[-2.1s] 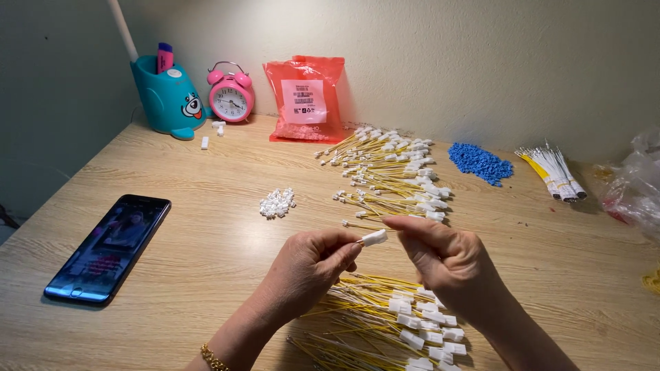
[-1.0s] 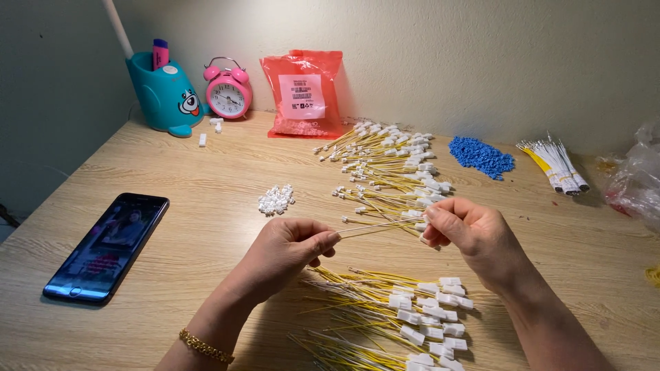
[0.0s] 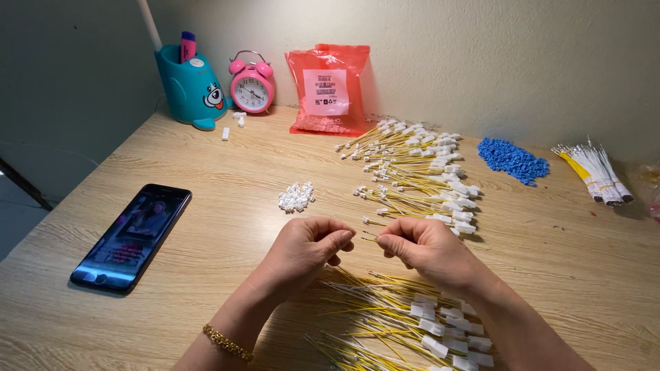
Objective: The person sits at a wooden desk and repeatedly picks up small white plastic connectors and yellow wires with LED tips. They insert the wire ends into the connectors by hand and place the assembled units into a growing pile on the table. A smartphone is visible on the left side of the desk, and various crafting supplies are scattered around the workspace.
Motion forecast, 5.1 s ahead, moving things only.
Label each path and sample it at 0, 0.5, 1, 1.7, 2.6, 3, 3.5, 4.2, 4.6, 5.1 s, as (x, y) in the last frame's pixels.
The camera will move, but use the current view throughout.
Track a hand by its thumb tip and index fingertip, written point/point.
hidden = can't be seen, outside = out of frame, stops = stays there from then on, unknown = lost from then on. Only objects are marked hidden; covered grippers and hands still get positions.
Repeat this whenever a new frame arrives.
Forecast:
yellow wire pair with white plug: (397, 242) (398, 247) (401, 249) (400, 246) (396, 246) (393, 225) (395, 222) (395, 227) (398, 233) (397, 234)
left hand: (351, 236)/(356, 233) (364, 245)/(363, 239) (366, 244)/(363, 247) (363, 232)/(366, 231) (361, 236)/(363, 243) (310, 192)/(308, 183) (306, 200)/(306, 208) (357, 223)/(361, 220) stops
right hand: (380, 239)/(379, 246) (375, 243)/(377, 251) (379, 247)/(384, 261) (378, 242)/(378, 248) (373, 248)/(369, 251) (373, 222)/(374, 234) (374, 220)/(376, 231) (379, 225)/(381, 236) (378, 231)/(379, 241) (380, 231)/(382, 240)

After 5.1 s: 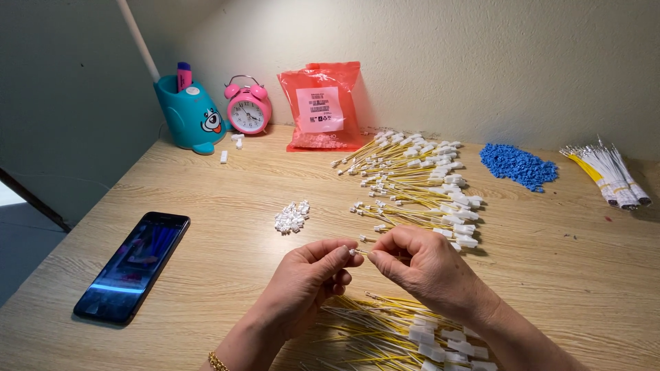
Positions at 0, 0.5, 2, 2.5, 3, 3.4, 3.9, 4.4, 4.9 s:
yellow wire pair with white plug: (390, 259) (391, 261) (395, 267) (393, 265) (390, 262) (394, 248) (403, 253) stops
small white connector: (353, 251) (353, 254) (360, 260) (364, 260) (360, 255) (362, 241) stops
yellow wire pair with white plug: hidden hidden hidden hidden hidden hidden hidden (387, 323) (391, 271)
left hand: (348, 251)/(356, 246) (349, 252)/(356, 248) (357, 259)/(363, 255) (361, 260)/(366, 257) (354, 255)/(358, 259) (356, 246)/(360, 241) (366, 273)/(370, 264) (372, 287)/(377, 284) (340, 243)/(349, 232)
right hand: (373, 256)/(375, 265) (371, 259)/(376, 269) (375, 264)/(383, 279) (373, 261)/(378, 276) (370, 259)/(370, 269) (373, 241)/(373, 251) (452, 320)/(446, 306) (411, 338)/(413, 327) (453, 275)/(453, 271)

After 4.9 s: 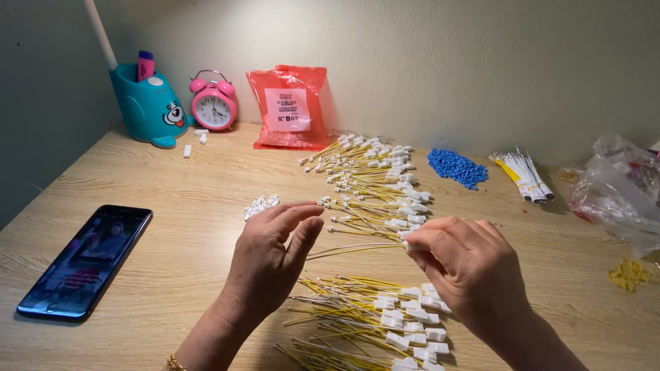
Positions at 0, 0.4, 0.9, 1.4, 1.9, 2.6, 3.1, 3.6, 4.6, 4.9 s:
yellow wire pair with white plug: (361, 247) (333, 268) (353, 247) (344, 250) (350, 251) (353, 254) (353, 255) (355, 254) stops
left hand: (318, 221)/(323, 214) (358, 267)/(360, 272) (324, 253)/(323, 268) (316, 253)/(314, 270) (307, 233)/(313, 248) (318, 257)/(319, 258) (318, 253)/(319, 258) (320, 251)/(323, 254) (320, 246)/(322, 244) (324, 251)/(325, 245)
right hand: (413, 248)/(412, 243) (365, 262)/(361, 265) (395, 236)/(398, 248) (344, 257)/(343, 232) (334, 246)/(332, 256) (334, 253)/(334, 261) (332, 255)/(330, 259) (336, 253)/(337, 260) (341, 247)/(339, 252) (340, 249)/(339, 254)

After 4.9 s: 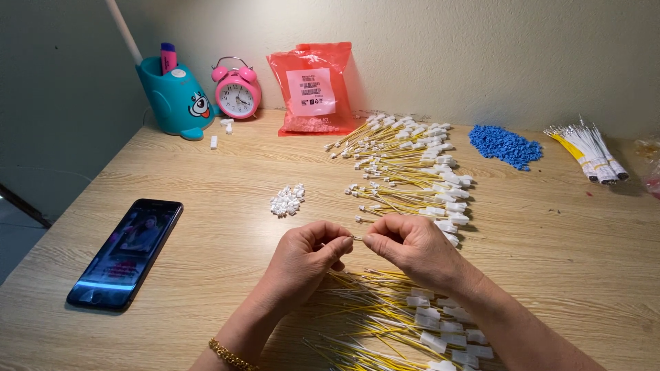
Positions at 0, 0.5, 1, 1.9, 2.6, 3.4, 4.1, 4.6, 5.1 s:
small white connector: hidden hidden hidden hidden (299, 203) (341, 225) (346, 239) (354, 239) (353, 239)
left hand: (351, 242)/(352, 237) (349, 237)/(352, 247) (350, 238)/(351, 244) (294, 196)/(298, 198) (296, 212)/(299, 207) (342, 227)/(343, 221) (343, 238)/(347, 232) (345, 239)/(353, 231) (347, 240)/(346, 226)

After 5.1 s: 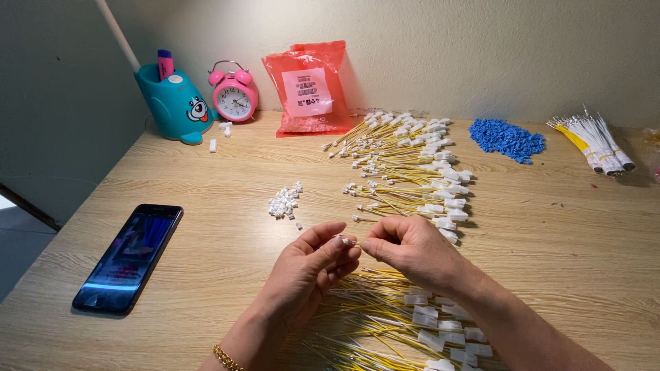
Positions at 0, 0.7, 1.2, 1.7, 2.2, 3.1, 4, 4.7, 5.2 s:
yellow wire pair with white plug: (385, 247) (385, 249) (383, 247) (399, 222) stops
small white connector: (346, 241) (351, 245) (353, 242) (364, 218) (356, 215) stops
yellow wire pair with white plug: hidden hidden hidden hidden (379, 292) (369, 277) (363, 248) (378, 246) (376, 247)
left hand: (342, 242)/(342, 228) (347, 246)/(345, 232) (346, 242)/(345, 227) (348, 241)/(345, 219) (361, 259)/(367, 240) (407, 283)/(399, 271) (346, 252)/(347, 264) (340, 247)/(343, 249) (338, 243)/(342, 252)
right hand: (362, 244)/(366, 255) (361, 244)/(369, 258) (359, 246)/(361, 256) (388, 222)/(381, 223) (417, 299)/(421, 296) (412, 293)/(405, 278) (353, 256)/(346, 253) (358, 244)/(358, 252) (353, 248)/(352, 252)

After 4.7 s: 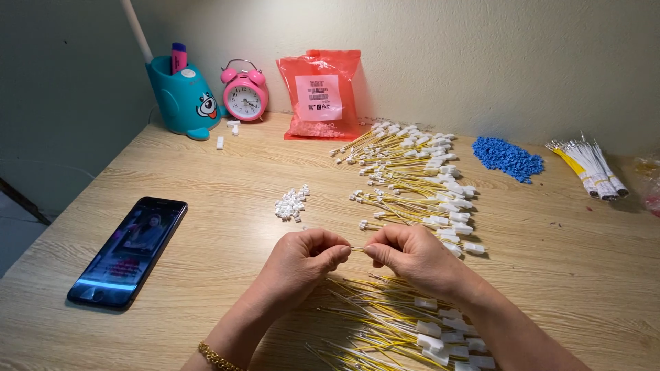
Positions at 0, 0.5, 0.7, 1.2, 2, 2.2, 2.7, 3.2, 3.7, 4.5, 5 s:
small white connector: (304, 227) (304, 227) (304, 227) (304, 227) (304, 227) (304, 227) (304, 227) (304, 227) (309, 226) (316, 226) (347, 238)
left hand: (348, 252)/(351, 254) (347, 248)/(350, 256) (348, 248)/(353, 252) (350, 248)/(352, 253) (346, 239)/(350, 246) (345, 239)/(348, 243) (351, 246)/(352, 253) (350, 244)/(350, 250) (304, 234)/(302, 221) (321, 230)/(311, 214) (352, 236)/(343, 232)

